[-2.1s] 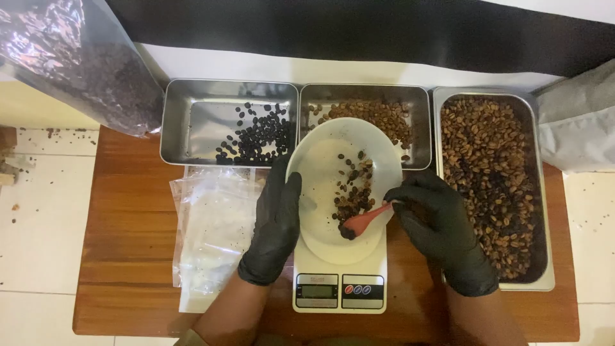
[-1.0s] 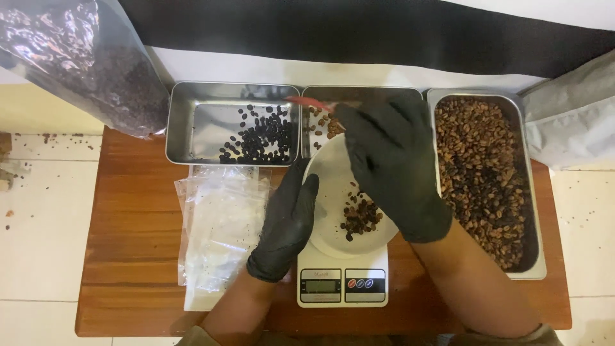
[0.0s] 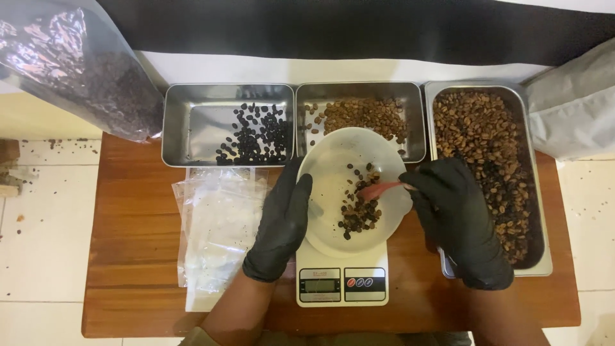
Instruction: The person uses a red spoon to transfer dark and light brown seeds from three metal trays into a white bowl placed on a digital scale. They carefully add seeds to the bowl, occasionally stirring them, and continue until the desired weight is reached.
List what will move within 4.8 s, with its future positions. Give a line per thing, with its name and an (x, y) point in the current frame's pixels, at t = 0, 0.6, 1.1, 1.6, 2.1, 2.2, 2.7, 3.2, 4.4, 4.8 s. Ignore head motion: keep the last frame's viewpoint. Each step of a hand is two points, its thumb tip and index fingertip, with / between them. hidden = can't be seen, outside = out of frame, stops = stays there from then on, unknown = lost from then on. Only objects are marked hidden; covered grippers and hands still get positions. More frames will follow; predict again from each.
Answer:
red spoon: (386, 187) (376, 193) (370, 140) (354, 125) (382, 174) (383, 186) (384, 225) (393, 213) (385, 212) (378, 217)
right hand: (411, 185)/(404, 175) (395, 183)/(387, 176) (398, 124)/(392, 126) (389, 125)/(382, 120) (403, 167)/(399, 158) (402, 180)/(399, 170) (408, 222)/(404, 212) (411, 221)/(410, 212) (404, 210)/(404, 205) (396, 216)/(396, 208)

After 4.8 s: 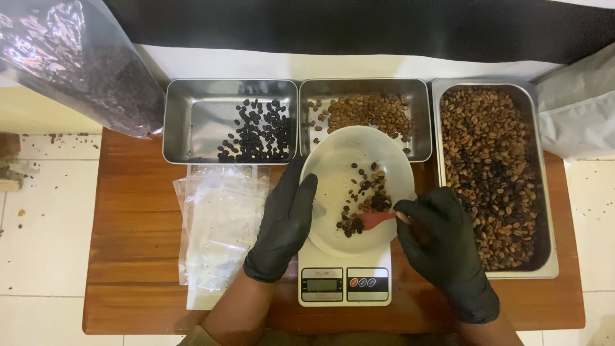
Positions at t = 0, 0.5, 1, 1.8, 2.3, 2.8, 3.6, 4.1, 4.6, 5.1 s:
red spoon: (382, 217) (381, 225) (395, 201) (366, 173) (369, 223) (390, 225) (374, 223) (365, 232) (349, 229) (370, 231)
right hand: (401, 216)/(401, 208) (398, 219)/(396, 211) (420, 190)/(415, 192) (394, 166)/(392, 163) (391, 231)/(389, 221) (409, 235)/(411, 227) (400, 227)/(398, 217) (385, 243)/(384, 233) (369, 237)/(367, 234) (397, 237)/(390, 231)

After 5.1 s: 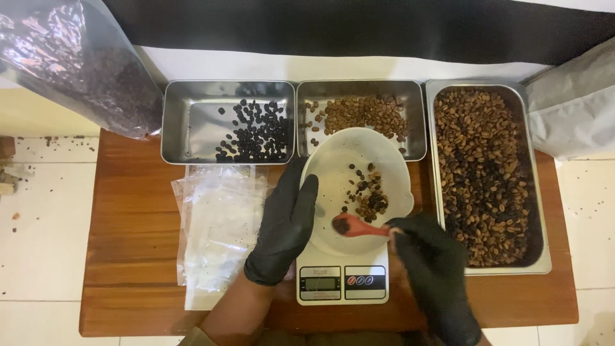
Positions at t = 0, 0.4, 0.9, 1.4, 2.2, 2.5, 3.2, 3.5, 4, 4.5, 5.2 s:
red spoon: (367, 229) (380, 142) (333, 119) (383, 202) (359, 219) (364, 144) (397, 174) (391, 183) (390, 192) (388, 201) (323, 109)
right hand: (394, 234)/(387, 228) (403, 143)/(400, 145) (367, 135)/(362, 115) (406, 208)/(407, 196) (382, 210)/(379, 209) (395, 139)/(397, 151) (426, 177)/(418, 164) (418, 180)/(411, 174) (407, 188)/(411, 180) (416, 187)/(408, 184) (364, 130)/(354, 121)

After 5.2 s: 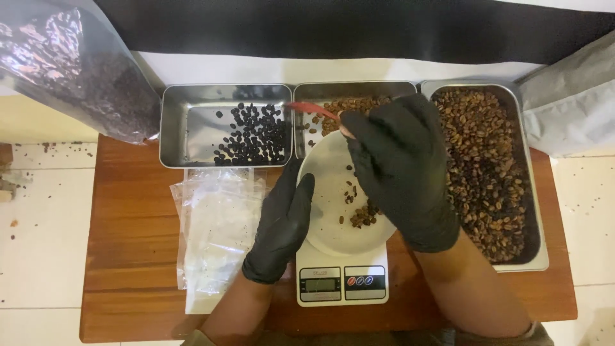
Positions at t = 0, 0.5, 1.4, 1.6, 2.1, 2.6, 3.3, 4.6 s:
red spoon: (320, 111) (402, 178) (397, 196) (402, 195) (405, 194) (396, 199) (394, 200) (376, 211)
right hand: (360, 130)/(351, 121) (429, 181)/(428, 171) (418, 193)/(424, 195) (425, 192)/(423, 184) (429, 194)/(427, 181) (416, 193)/(405, 170) (410, 196)/(408, 186) (392, 196)/(388, 195)

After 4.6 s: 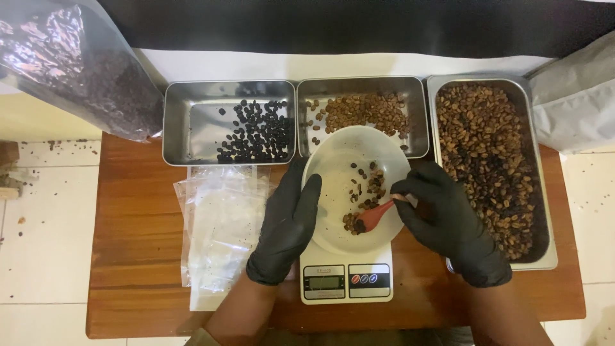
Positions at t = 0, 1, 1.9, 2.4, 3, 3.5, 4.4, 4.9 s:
red spoon: (381, 210) (404, 201) (385, 131) (397, 168) (384, 167) (376, 164) (376, 161) (362, 155)
right hand: (397, 195)/(393, 194) (425, 191)/(422, 188) (416, 122)/(414, 111) (417, 152)/(415, 150) (406, 147)/(406, 154) (402, 144)/(399, 158) (405, 151)/(403, 166) (393, 140)/(390, 159)

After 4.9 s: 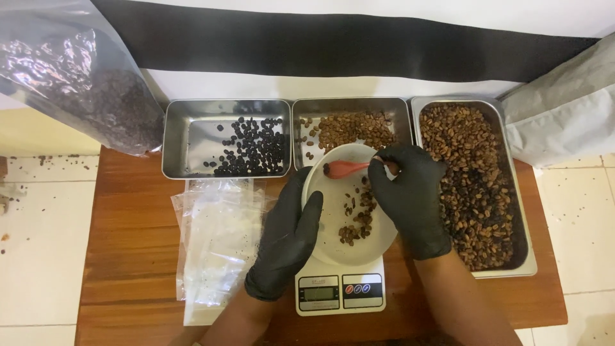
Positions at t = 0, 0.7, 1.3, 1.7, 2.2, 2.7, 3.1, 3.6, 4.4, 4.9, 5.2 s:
red spoon: (354, 167) (343, 179) (301, 133) (393, 175) (382, 195) (387, 204) (380, 212) (382, 216) (392, 217) (384, 223) (376, 226)
left hand: (317, 194)/(310, 169) (303, 185)/(303, 165) (310, 194)/(300, 169) stops
right hand: (381, 153)/(379, 170) (371, 161)/(364, 167) (333, 146)/(324, 136) (413, 188)/(415, 179) (398, 209)/(400, 200) (410, 209)/(409, 204) (404, 206)/(397, 198) (412, 215)/(395, 208) (411, 209)/(411, 204) (404, 212)/(399, 208) (394, 215)/(385, 205)

